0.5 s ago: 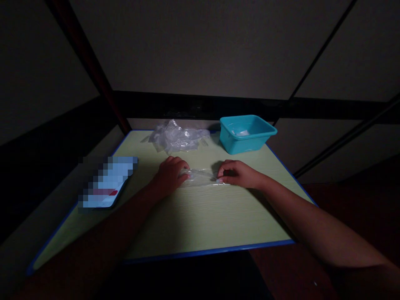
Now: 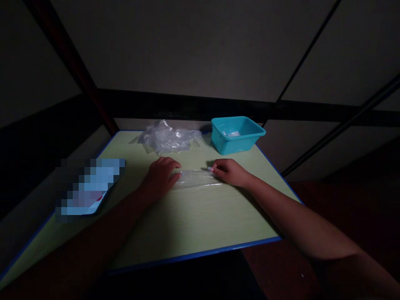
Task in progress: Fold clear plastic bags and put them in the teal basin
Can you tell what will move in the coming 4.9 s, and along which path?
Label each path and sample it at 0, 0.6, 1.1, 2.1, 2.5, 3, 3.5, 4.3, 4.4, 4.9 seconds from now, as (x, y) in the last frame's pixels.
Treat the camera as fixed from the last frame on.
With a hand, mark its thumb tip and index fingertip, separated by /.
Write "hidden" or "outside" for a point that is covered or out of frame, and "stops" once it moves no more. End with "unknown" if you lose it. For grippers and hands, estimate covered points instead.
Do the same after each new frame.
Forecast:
flat clear plastic bag: (191, 178) (192, 178) (190, 178) (187, 177) (187, 178) (190, 177) (192, 177) (189, 175) (188, 174) (183, 175)
left hand: (180, 174)/(180, 170) (183, 177)/(184, 169) (183, 179)/(186, 165) (189, 191)/(190, 172) (182, 182)/(177, 165) (197, 196)/(195, 175) (192, 191)/(188, 171) (192, 190)/(191, 170) (189, 190)/(188, 171) (171, 175)/(160, 160)
right hand: (210, 170)/(215, 175) (208, 172)/(210, 172) (205, 169)/(211, 173) (194, 198)/(191, 172) (196, 194)/(200, 169) (196, 191)/(199, 165) (200, 196)/(203, 169) (197, 183)/(199, 163) stops

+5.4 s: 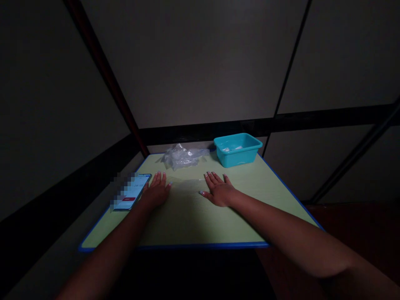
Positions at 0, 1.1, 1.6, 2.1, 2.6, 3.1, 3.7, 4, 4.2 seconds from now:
left hand: (169, 183)/(164, 174) (184, 188)/(182, 178) (188, 187)/(184, 172) (191, 192)/(192, 180) (192, 192)/(192, 180) (192, 193)/(191, 180) (202, 203)/(205, 187) (191, 193)/(193, 181) (185, 189)/(185, 178)
right hand: (200, 192)/(205, 175) (201, 193)/(205, 176) (202, 193)/(204, 176) (193, 201)/(193, 180) (201, 202)/(208, 181) (203, 197)/(212, 179) stops

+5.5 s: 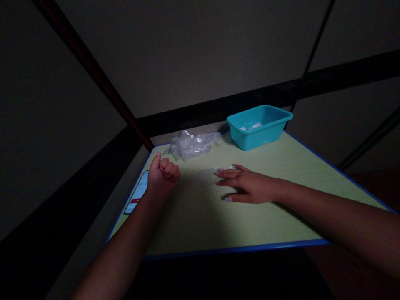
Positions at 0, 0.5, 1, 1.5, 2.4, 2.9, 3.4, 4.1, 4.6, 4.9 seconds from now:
flat clear plastic bag: (209, 177) (210, 177) (211, 177) (211, 180) (214, 182) (214, 183) (212, 183) (214, 184) stops
left hand: (158, 154)/(159, 171) (158, 152)/(171, 162) (210, 192)/(209, 170) (197, 172)/(196, 164) (191, 177)/(189, 178) (190, 178)/(193, 181) (189, 183)/(189, 188) (186, 185)/(187, 189) (197, 183)/(196, 177) (227, 197)/(215, 171)
right hand: (228, 202)/(215, 186) (229, 203)/(215, 188) (230, 208)/(214, 186) (232, 189)/(220, 182) (233, 211)/(214, 188) (231, 210)/(212, 181) (221, 202)/(206, 177) unknown

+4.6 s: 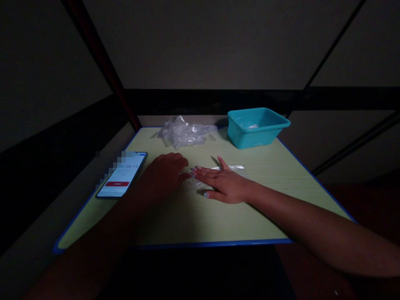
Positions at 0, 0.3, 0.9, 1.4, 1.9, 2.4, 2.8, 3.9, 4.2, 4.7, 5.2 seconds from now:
flat clear plastic bag: (204, 178) (207, 177) (209, 178) (206, 179) (204, 179) (207, 178) (210, 177) (215, 176) (215, 176) (214, 174) (211, 173)
left hand: (187, 174)/(187, 167) (218, 192)/(208, 164) (220, 195)/(209, 168) (213, 194)/(193, 165) (207, 192)/(191, 170) (205, 193)/(191, 169) (192, 172)/(187, 157) (206, 195)/(210, 173) (207, 194)/(210, 173) unknown
right hand: (203, 195)/(190, 175) (205, 196)/(191, 178) (207, 195)/(191, 180) (205, 192)/(193, 175) (211, 187)/(200, 167) (223, 181)/(217, 160) (233, 165)/(236, 160) (236, 165)/(242, 168) (235, 164)/(241, 168) (236, 157)/(241, 162) (236, 153)/(239, 156)

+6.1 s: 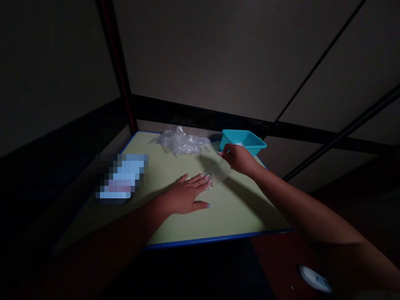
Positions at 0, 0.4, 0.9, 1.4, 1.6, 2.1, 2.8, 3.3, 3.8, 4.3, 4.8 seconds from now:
flat clear plastic bag: (211, 178) (208, 176) (199, 179) (194, 181) (193, 181) (193, 181) (194, 184) (191, 185) (197, 183) stops
right hand: (219, 153)/(223, 157) (199, 156)/(203, 159) (186, 167)/(193, 171) (210, 161)/(202, 164) (208, 188)/(204, 166) (208, 188)/(201, 166) (208, 187)/(200, 168) (209, 189)/(198, 170) (208, 190)/(196, 174) (211, 200)/(198, 186) (215, 203)/(202, 195)

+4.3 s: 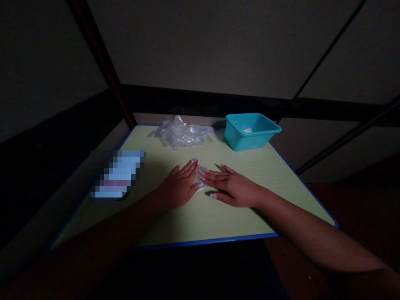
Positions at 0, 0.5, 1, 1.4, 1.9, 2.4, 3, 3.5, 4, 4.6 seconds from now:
left hand: (198, 183)/(200, 165) (199, 188)/(201, 167) (196, 190)/(200, 171) (199, 191)/(199, 170) (199, 191)/(198, 170) (200, 194)/(203, 175) (214, 197)/(217, 176) (208, 185)/(213, 172) (206, 186)/(210, 170) (184, 156)/(183, 143)
right hand: (213, 197)/(198, 181) (216, 200)/(203, 191) (216, 199)/(207, 198) (215, 200)/(203, 195) (216, 200)/(206, 200) (216, 191)/(205, 187) (214, 198)/(207, 191) (212, 203)/(210, 195) (212, 202)/(209, 193) (205, 205)/(192, 179)

